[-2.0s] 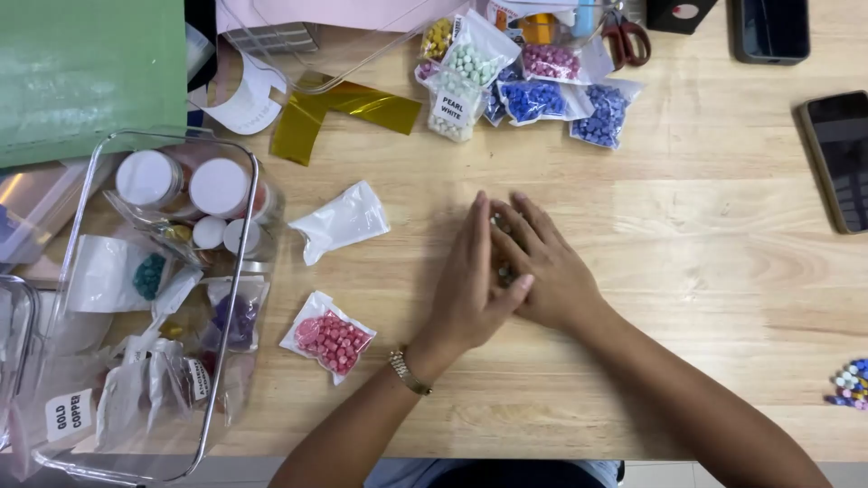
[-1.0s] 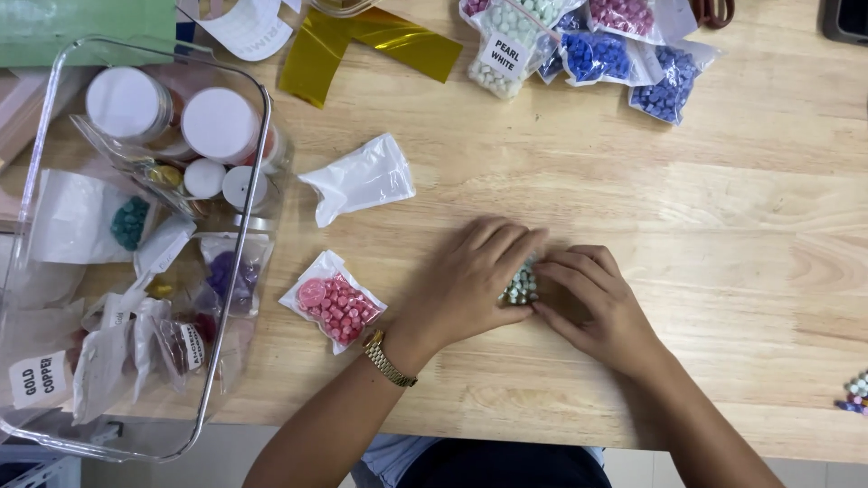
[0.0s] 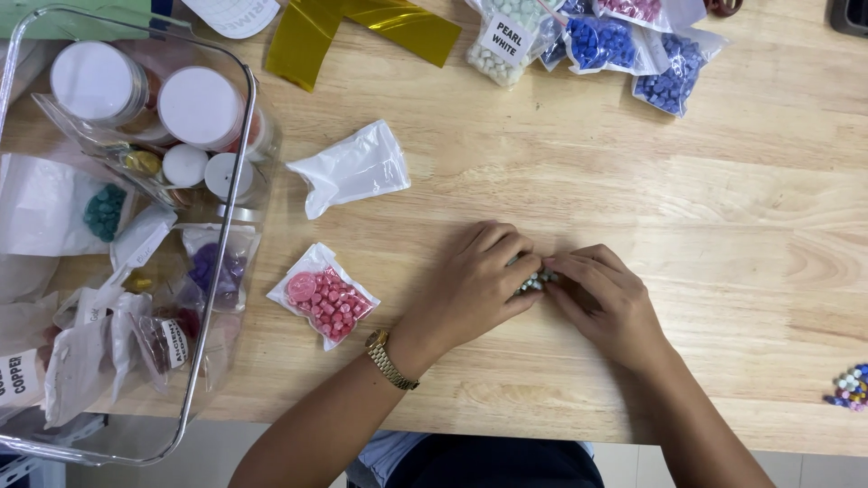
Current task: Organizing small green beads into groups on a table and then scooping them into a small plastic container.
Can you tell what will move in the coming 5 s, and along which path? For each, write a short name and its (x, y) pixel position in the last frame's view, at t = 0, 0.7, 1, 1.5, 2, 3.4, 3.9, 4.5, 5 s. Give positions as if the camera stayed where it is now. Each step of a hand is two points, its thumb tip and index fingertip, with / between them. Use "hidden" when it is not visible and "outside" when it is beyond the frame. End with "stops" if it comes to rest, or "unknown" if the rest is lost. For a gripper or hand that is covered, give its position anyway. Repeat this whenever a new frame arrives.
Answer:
large pile of pale green beads: (532, 282) (514, 282) (507, 281) (490, 282) stops
left hand: (539, 287)/(536, 267) (528, 293)/(548, 232) (525, 295)/(545, 230) (526, 294)/(545, 228) (520, 313)/(551, 231) (519, 301)/(546, 213) (521, 300)/(544, 212) (516, 287)/(535, 205) (513, 282)/(532, 204)
right hand: (547, 282)/(544, 263) (536, 279)/(529, 274) (530, 279)/(526, 273) (595, 252)/(600, 238) (527, 293)/(527, 284) (522, 276)/(513, 262) (540, 263)/(539, 256) (512, 254)/(511, 251) (518, 248)/(515, 247)

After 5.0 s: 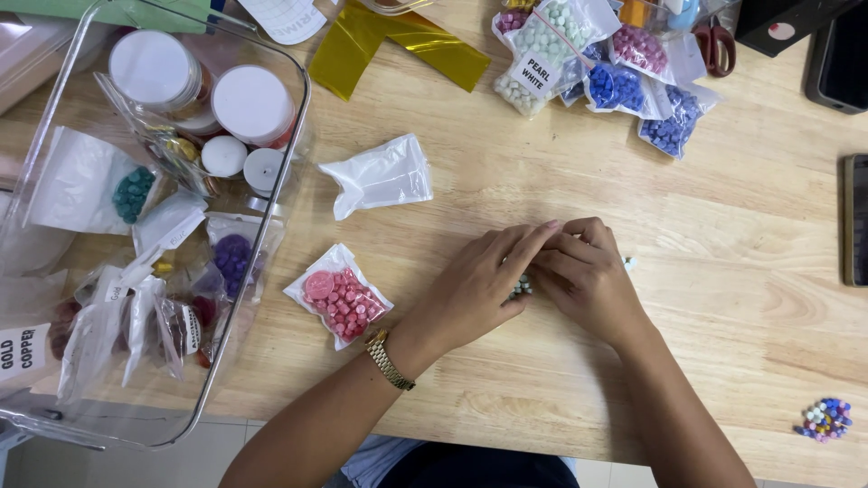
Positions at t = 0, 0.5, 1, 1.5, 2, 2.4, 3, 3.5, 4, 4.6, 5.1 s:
small group of pale green beads: (629, 262) (629, 262) (611, 267) (728, 227) (725, 234) stops
left hand: (527, 295)/(558, 222) (527, 295)/(556, 219) (530, 291)/(556, 221) (556, 297)/(557, 221) (551, 305)/(558, 230) (547, 298)/(552, 226) (541, 295)/(546, 215) (542, 295)/(546, 217) (545, 299)/(550, 220) (543, 297)/(548, 214) (542, 293)/(546, 212)
right hand: (532, 264)/(530, 262) (535, 266)/(532, 258) (585, 271)/(598, 248) (709, 211)/(715, 207) (527, 298)/(527, 288) (574, 283)/(577, 270) (534, 270)/(533, 262) (569, 277)/(573, 264) (533, 295)/(534, 290) (549, 276)/(542, 264) (535, 269)/(533, 260)

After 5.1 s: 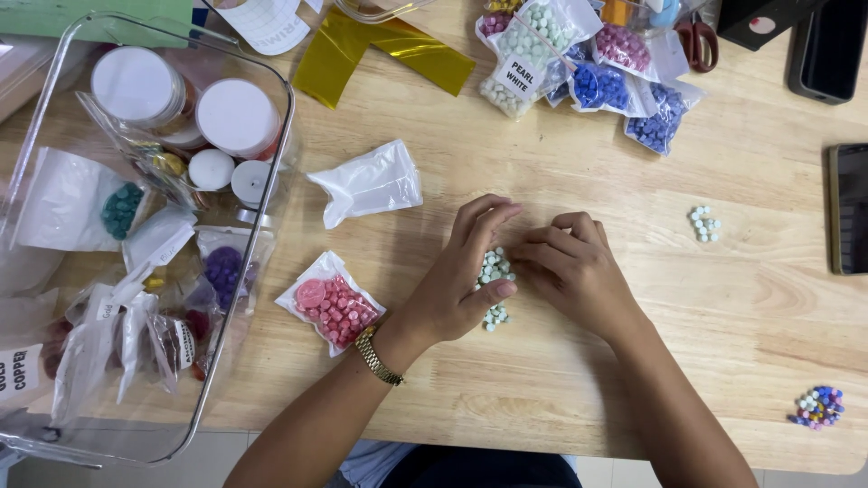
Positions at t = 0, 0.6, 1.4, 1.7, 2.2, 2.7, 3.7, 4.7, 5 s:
small group of pale green beads: hidden hidden (561, 265) (592, 260) (712, 281) (705, 288) stops
left hand: (520, 285)/(523, 206) (522, 286)/(523, 205) (521, 284)/(522, 208) (522, 288)/(523, 210) (531, 291)/(536, 213) (497, 292)/(509, 204) (510, 280)/(511, 207) stops
right hand: (518, 263)/(516, 253) (507, 275)/(515, 255) (528, 272)/(539, 230) (571, 247)/(572, 239) (696, 264)/(701, 264) (512, 260)/(495, 253) (519, 281)/(516, 277) (524, 292)/(522, 289) (526, 293)/(525, 290)

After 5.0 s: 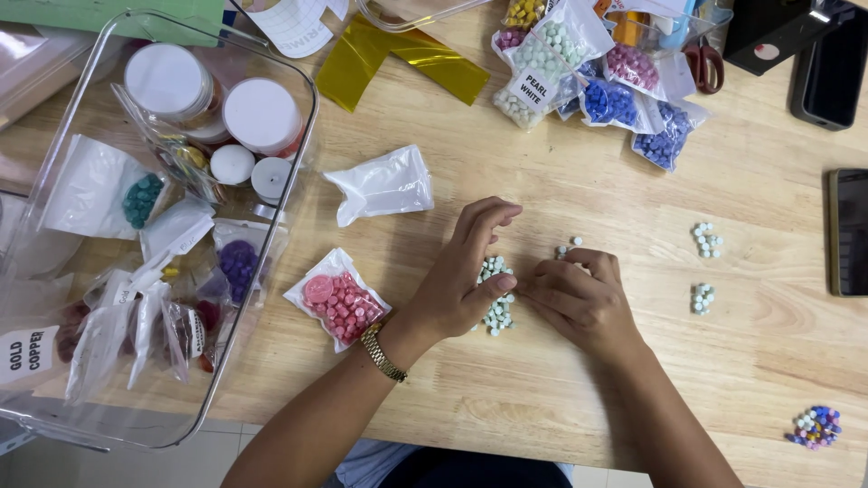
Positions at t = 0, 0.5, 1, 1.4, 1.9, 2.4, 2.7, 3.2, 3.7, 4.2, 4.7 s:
right hand: (528, 294)/(526, 292) (520, 292)/(515, 290) (556, 275)/(547, 265) (525, 312)/(518, 303) (539, 323)/(544, 264) (553, 261)/(539, 247) (611, 290)/(596, 272) (647, 299)/(641, 275) (642, 235)/(635, 201) (650, 177)/(646, 167) (534, 290)/(527, 265)

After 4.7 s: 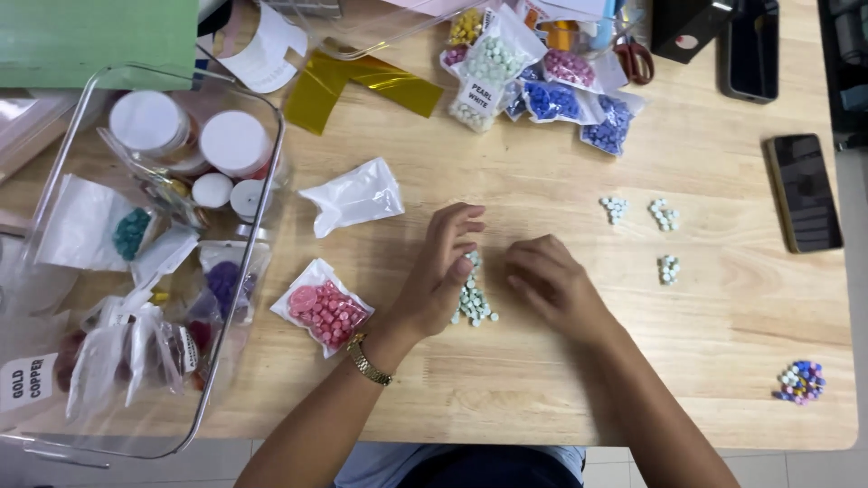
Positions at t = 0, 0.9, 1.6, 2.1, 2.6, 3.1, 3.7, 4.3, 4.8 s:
left hand: (468, 259)/(483, 211) (444, 241)/(466, 197) (487, 311)/(506, 218) (468, 276)/(485, 200) (472, 279)/(485, 200) (473, 274)/(479, 200) stops
right hand: (510, 279)/(500, 256) (505, 263)/(501, 249) (503, 264)/(506, 249) (493, 257)/(485, 248) (515, 265)/(499, 258) (524, 270)/(510, 263) (491, 262)/(486, 255) (490, 258)/(487, 249) (489, 287)/(486, 275)

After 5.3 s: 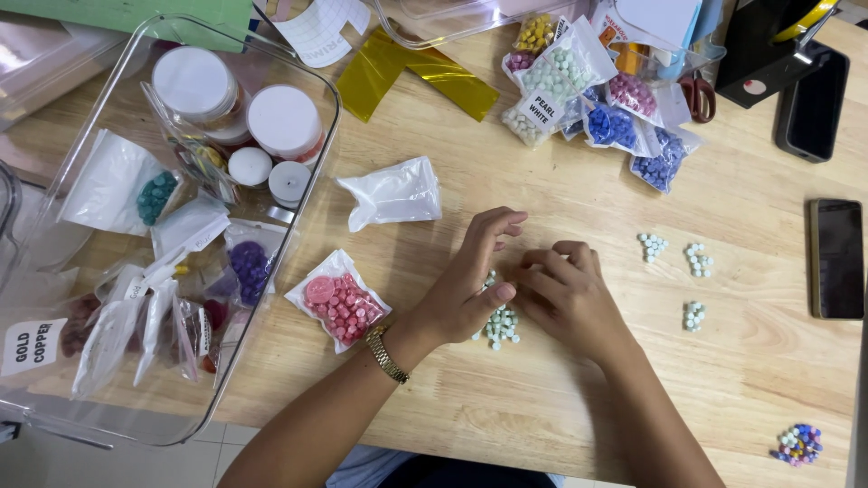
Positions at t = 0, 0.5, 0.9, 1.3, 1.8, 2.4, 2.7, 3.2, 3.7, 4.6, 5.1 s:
left hand: (516, 291)/(526, 214) (513, 286)/(524, 216) (506, 282)/(524, 214) (507, 283)/(524, 216) (516, 289)/(525, 217) (518, 286)/(528, 215) (518, 279)/(528, 213) (518, 278)/(528, 215) (536, 303)/(550, 246) (507, 277)/(529, 225) (518, 310)/(546, 250)
right hand: (516, 293)/(513, 277) (521, 331)/(524, 314) (515, 342)/(510, 333) (554, 367)/(553, 331) (541, 387)/(533, 337) (535, 284)/(526, 260) (590, 295)/(583, 267) (644, 312)/(640, 289) (522, 362)/(535, 313) (535, 315)/(534, 277) (509, 320)/(513, 303)

